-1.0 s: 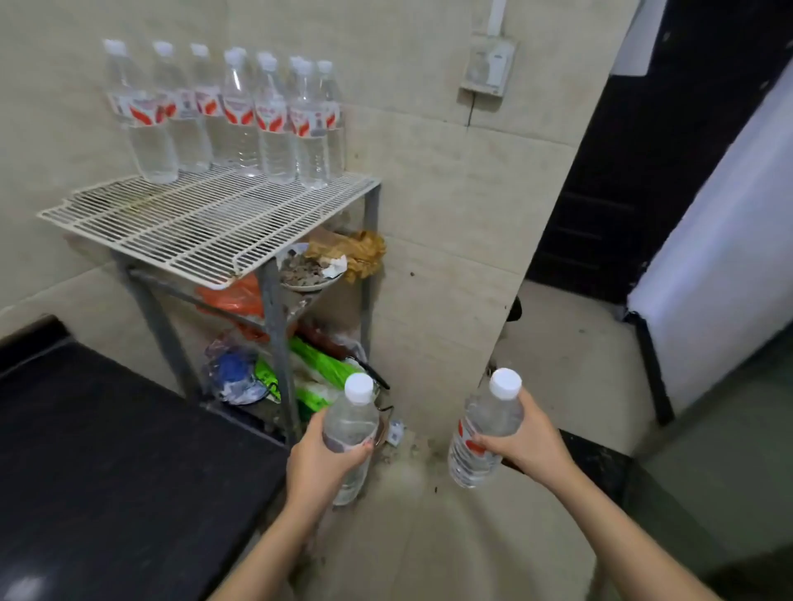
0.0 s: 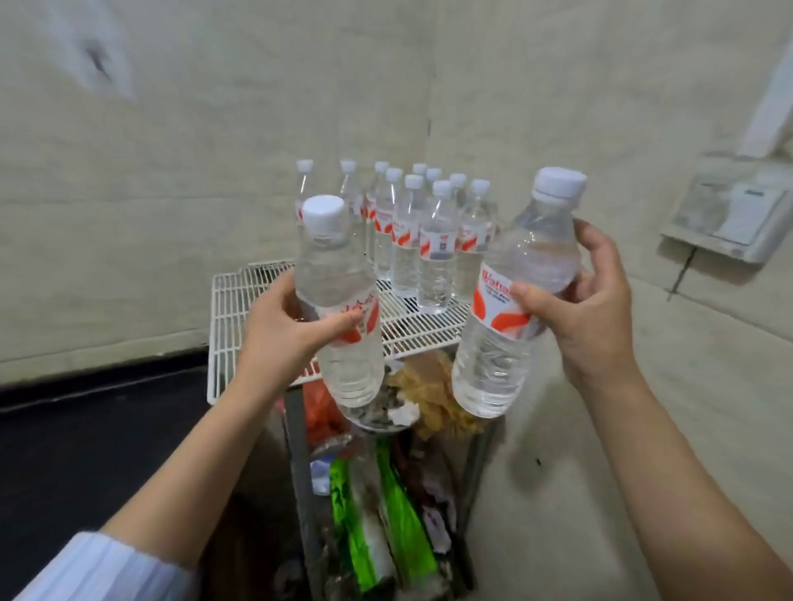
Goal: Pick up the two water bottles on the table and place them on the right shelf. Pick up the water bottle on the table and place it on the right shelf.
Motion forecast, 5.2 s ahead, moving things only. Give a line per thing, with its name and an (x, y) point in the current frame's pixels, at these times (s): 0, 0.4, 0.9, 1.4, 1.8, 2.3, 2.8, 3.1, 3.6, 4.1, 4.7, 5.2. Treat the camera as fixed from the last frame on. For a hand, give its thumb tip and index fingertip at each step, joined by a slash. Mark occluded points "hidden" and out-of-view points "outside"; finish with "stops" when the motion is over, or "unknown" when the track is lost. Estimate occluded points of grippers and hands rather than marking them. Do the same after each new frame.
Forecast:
clear water bottle with red-white label: (342, 310) (300, 238) (303, 231) (316, 219) (317, 223) stops
clear water bottle with red-white label: (517, 301) (416, 229) (354, 228) stops
left hand: (368, 322)/(342, 278) (324, 232)/(298, 219) (322, 216)/(298, 215) (335, 213)/(299, 209) (338, 230)/(296, 220) (287, 247)/(236, 232) (186, 354)/(108, 355) outside unknown
right hand: (505, 297)/(550, 230) (396, 214)/(423, 163) (335, 210)/(360, 180) (335, 209)/(363, 183) (341, 219)/(372, 186) (342, 258)/(362, 235) (306, 297)/(315, 271) (204, 370)/(198, 333) outside outside outside outside

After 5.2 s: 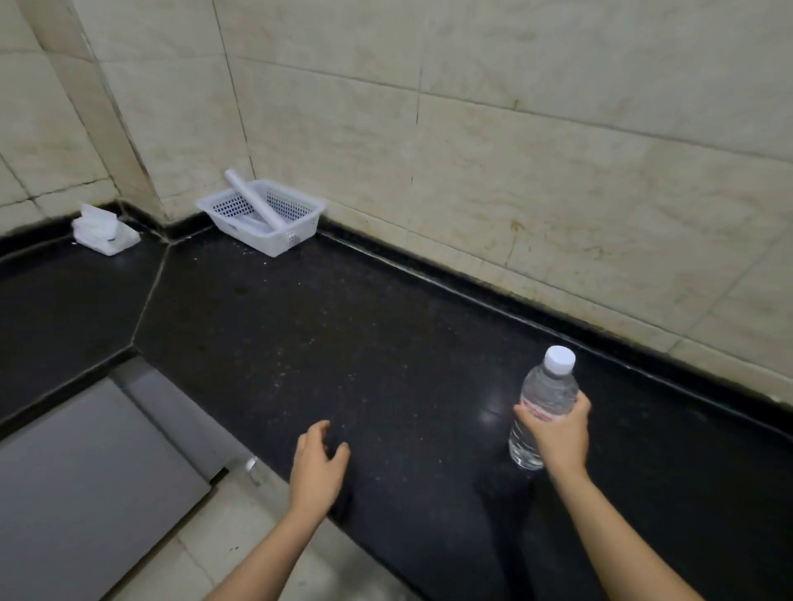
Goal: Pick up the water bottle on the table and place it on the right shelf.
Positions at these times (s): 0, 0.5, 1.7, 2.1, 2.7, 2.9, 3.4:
clear water bottle with red-white label: (543, 410) (481, 436) hidden hidden hidden hidden outside
left hand: (343, 442)/(326, 419) (377, 418)/(380, 382) unknown
right hand: (514, 408)/(564, 389) (443, 435)/(496, 410) unknown

